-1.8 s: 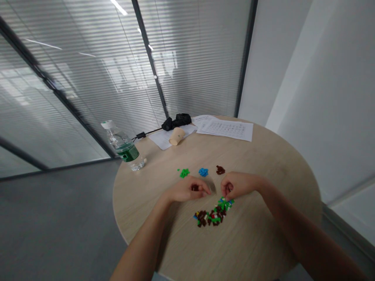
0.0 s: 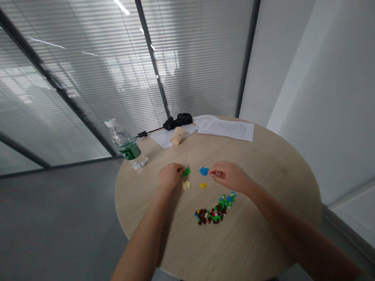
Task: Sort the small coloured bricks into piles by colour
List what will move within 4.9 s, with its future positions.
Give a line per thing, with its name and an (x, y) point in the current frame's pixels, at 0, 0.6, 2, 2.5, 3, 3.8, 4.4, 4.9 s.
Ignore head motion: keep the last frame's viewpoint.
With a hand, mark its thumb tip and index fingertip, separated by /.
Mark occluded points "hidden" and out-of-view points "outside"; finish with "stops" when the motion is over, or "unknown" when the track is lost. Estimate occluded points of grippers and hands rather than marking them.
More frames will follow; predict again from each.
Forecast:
small green brick: hidden hidden (207, 174) (198, 172) (183, 170) hidden hidden hidden
small blue brick: hidden hidden hidden hidden hidden hidden (215, 194) (208, 174)
left hand: (184, 169)/(183, 170) (185, 169)/(184, 169) (206, 176)/(205, 183) (199, 171)/(200, 176) (182, 170)/(182, 171) (184, 170)/(182, 171) (191, 170)/(190, 168) (207, 174)/(207, 182)
right hand: (212, 175)/(208, 176) (222, 197)/(218, 200) (210, 174)/(207, 176) (210, 175)/(208, 176) (212, 176)/(210, 177) (223, 197)/(218, 201) (219, 198)/(216, 198) (209, 176)/(210, 175)

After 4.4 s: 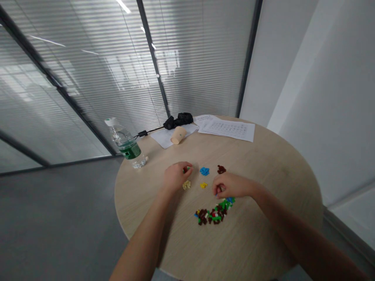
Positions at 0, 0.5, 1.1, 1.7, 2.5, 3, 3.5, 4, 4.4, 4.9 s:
small blue brick: (216, 194) (209, 174) (201, 169) (201, 171) hidden hidden hidden hidden hidden hidden
small green brick: hidden hidden hidden hidden (223, 196) (215, 182) (208, 175) (180, 167) (182, 169) hidden
left hand: (191, 169)/(191, 167) (208, 174)/(208, 182) (199, 170)/(199, 171) (200, 173)/(199, 173) (200, 170)/(198, 171) (199, 168)/(199, 170) (208, 175)/(209, 179) (178, 166)/(179, 167) (180, 168)/(181, 167) (183, 169)/(185, 168)
right hand: (219, 198)/(216, 198) (210, 176)/(210, 175) (214, 170)/(211, 168) (215, 173)/(212, 175) (228, 195)/(222, 196) (218, 182)/(218, 185) (211, 175)/(210, 177) (213, 173)/(209, 174) (213, 173)/(210, 174) (220, 190)/(217, 192)

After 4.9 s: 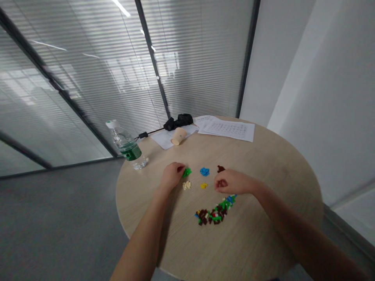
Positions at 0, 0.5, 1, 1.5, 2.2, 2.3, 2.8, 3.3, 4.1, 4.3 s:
small cream brick: hidden (223, 200) (214, 182) (206, 182) (189, 184) (189, 184) hidden hidden hidden hidden
small cream brick: hidden hidden hidden hidden hidden hidden hidden hidden (217, 207) (212, 197)
left hand: (183, 169)/(186, 169) (183, 168)/(186, 168) (198, 170)/(199, 173) (206, 180)/(206, 185) (187, 182)/(188, 184) (187, 182)/(188, 184) (199, 188)/(200, 190) (191, 190)/(194, 193) (194, 187)/(195, 190) (199, 183)/(199, 187)
right hand: (220, 190)/(218, 192) (228, 198)/(222, 201) (216, 182)/(214, 184) (206, 181)/(208, 182) (211, 177)/(208, 178) (212, 177)/(208, 178) (211, 178)/(209, 179) (216, 193)/(213, 195) (220, 206)/(216, 209) (216, 197)/(213, 200)

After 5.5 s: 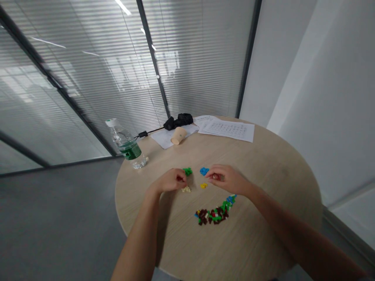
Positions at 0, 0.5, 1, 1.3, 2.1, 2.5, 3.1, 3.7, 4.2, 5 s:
small cream brick: hidden hidden hidden (206, 215) (205, 202) (203, 186) (197, 177) (187, 185) hidden hidden
left hand: (184, 185)/(183, 188) (186, 189)/(182, 190) (185, 182)/(178, 186) (188, 185)/(182, 188) (186, 194)/(180, 191) (201, 183)/(195, 188) (196, 178)/(194, 183) (183, 185)/(186, 186) (185, 179)/(187, 180) (192, 182)/(195, 184)
right hand: (209, 180)/(206, 179) (209, 188)/(206, 189) (208, 210)/(206, 210) (207, 216)/(206, 216) (205, 200)/(206, 202) (205, 187)/(206, 189) (206, 179)/(205, 181) (204, 192)/(202, 195) (202, 210)/(201, 209) (204, 211)/(206, 210)

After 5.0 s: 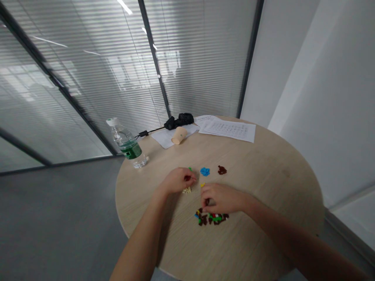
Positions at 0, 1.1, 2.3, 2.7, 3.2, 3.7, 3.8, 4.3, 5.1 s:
small brown brick: (203, 210) (219, 168) hidden hidden hidden hidden hidden hidden hidden
small brown brick: hidden hidden (205, 211) (204, 209) (204, 178) (220, 163) (223, 165) (220, 167) hidden
left hand: (193, 182)/(196, 184) (202, 207)/(207, 208) (204, 210)/(205, 212) (202, 211)/(204, 210) (204, 180)/(204, 181) (190, 172)/(191, 175) (190, 174)/(190, 177) (190, 183)/(190, 185) (199, 186)/(200, 189)
right hand: (204, 211)/(206, 211) (221, 170)/(220, 171) (221, 168)/(221, 169) (222, 169)/(220, 169) (204, 181)/(203, 182) (222, 166)/(219, 165) (224, 166)/(222, 166) (224, 169)/(222, 169) (222, 196)/(219, 198)

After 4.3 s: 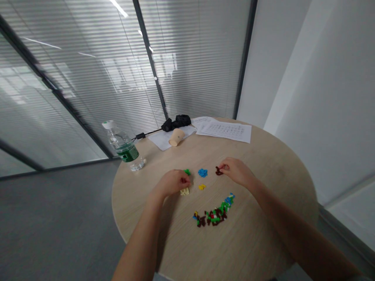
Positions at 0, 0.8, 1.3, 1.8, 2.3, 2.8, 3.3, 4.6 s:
small blue brick: hidden hidden (225, 200) (225, 197) (208, 175) (199, 171) (200, 171) hidden
left hand: (188, 185)/(189, 187) (197, 188)/(198, 191) (198, 185)/(199, 187) (201, 184)/(204, 182) (208, 176)/(209, 177) (197, 171)/(196, 171) (199, 173)/(198, 172) (196, 175)/(196, 174)
right hand: (222, 170)/(219, 170) (221, 197)/(217, 199) (229, 202)/(225, 201) (226, 198)/(225, 198) (209, 176)/(209, 176) (217, 166)/(213, 165) (218, 176)/(218, 178) (225, 185)/(224, 187)

